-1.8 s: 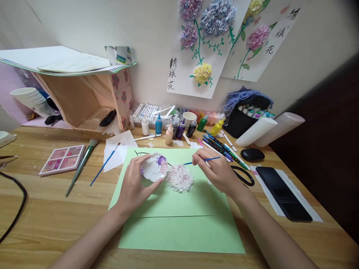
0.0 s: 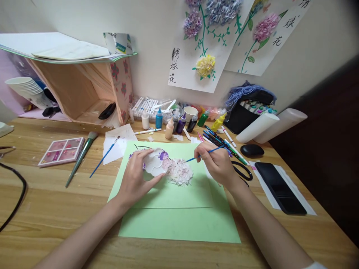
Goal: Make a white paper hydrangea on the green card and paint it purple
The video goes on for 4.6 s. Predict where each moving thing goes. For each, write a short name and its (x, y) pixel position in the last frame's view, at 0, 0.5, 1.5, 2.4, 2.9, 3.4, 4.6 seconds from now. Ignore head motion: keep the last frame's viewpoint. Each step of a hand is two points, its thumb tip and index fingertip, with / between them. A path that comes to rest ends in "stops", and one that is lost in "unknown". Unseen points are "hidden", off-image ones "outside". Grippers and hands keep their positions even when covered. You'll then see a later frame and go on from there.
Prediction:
thin blue paintbrush: (201, 155) (194, 159) (195, 158) (209, 158) (199, 165) (220, 160) (213, 184)
right hand: (199, 147)/(197, 160) (191, 153)/(192, 164) (191, 152)/(192, 164) (207, 151)/(201, 164) (196, 160)/(190, 171) (224, 156)/(212, 163) (210, 182)/(203, 185)

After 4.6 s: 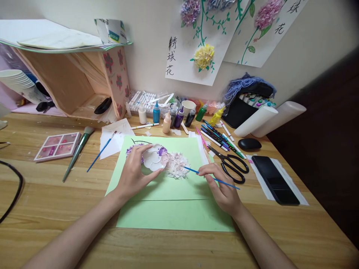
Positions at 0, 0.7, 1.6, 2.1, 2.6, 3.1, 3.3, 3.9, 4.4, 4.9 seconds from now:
white flower-shaped paint palette: (155, 158) (157, 161) (159, 164) stops
thin blue paintbrush: (209, 177) (216, 177) (223, 171) (215, 169) (213, 169) (209, 164) (206, 162) (216, 167) (201, 176) (202, 177)
left hand: (160, 167)/(153, 146) (162, 170)/(156, 149) (164, 173)/(159, 152) (164, 172)/(160, 150) (164, 172)/(159, 150) (163, 170)/(158, 149) (162, 171)/(158, 150) stops
right hand: (206, 175)/(199, 178) (213, 175)/(204, 176) (222, 169)/(211, 170) (215, 167)/(205, 169) (212, 166)/(203, 169) (208, 160)/(200, 167) (206, 159)/(199, 166) (212, 164)/(201, 167) (201, 174)/(191, 176) (202, 176)/(192, 178)

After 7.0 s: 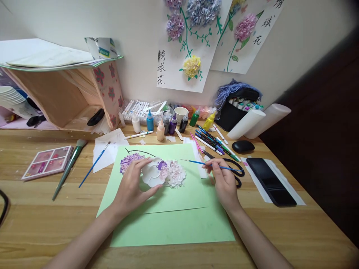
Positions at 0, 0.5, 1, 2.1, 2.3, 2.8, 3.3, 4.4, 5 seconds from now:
thin blue paintbrush: (209, 164) (207, 166) (204, 165) (203, 182) (201, 184) (206, 167) (203, 168) (206, 181) (207, 168)
right hand: (214, 161)/(207, 165) (209, 163)/(202, 166) (208, 164)/(201, 167) (204, 179)/(196, 182) (199, 183)/(191, 186) (208, 164)/(203, 165) (204, 166)/(199, 167) (206, 178)/(197, 183) (210, 164)/(202, 170)

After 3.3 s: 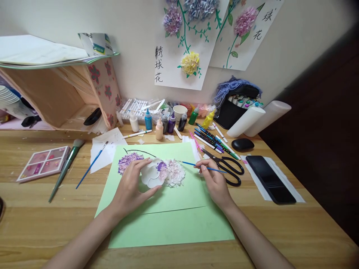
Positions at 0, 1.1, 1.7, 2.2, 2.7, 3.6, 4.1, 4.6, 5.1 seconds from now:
thin blue paintbrush: (202, 167) (204, 181) (206, 167) (205, 167) (212, 174) (198, 187) (197, 185) (219, 175) (212, 167)
right hand: (203, 165)/(198, 166) (205, 178)/(196, 182) (209, 163)/(200, 169) (209, 163)/(200, 170) (215, 170)/(204, 174) (198, 186)/(188, 190) (199, 183)/(189, 188) (222, 172)/(209, 176) (215, 163)/(205, 169)

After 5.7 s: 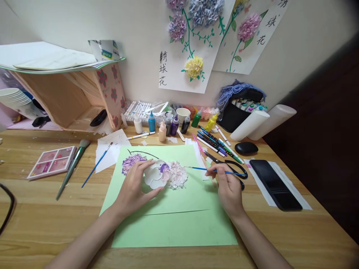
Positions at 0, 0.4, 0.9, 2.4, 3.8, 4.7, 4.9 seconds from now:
thin blue paintbrush: (214, 171) (208, 183) (202, 189) (211, 172) (214, 169) (199, 187) (197, 188)
right hand: (218, 168)/(208, 173) (215, 178)/(202, 184) (203, 189)/(192, 193) (216, 168)/(207, 176) (219, 164)/(209, 171) (200, 186)/(190, 190) (199, 187)/(189, 191)

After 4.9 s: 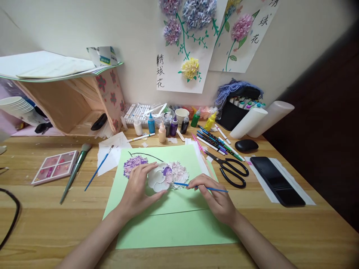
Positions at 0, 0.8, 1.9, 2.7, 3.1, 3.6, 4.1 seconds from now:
thin blue paintbrush: (198, 187) (227, 168) (214, 170) (206, 186) (201, 194) (199, 194) (198, 189)
right hand: (201, 186)/(190, 190) (232, 166)/(220, 173) (217, 168)/(208, 178) (210, 185)/(199, 193) (203, 195)/(193, 199) (201, 195)/(191, 199) (201, 191)/(191, 197)

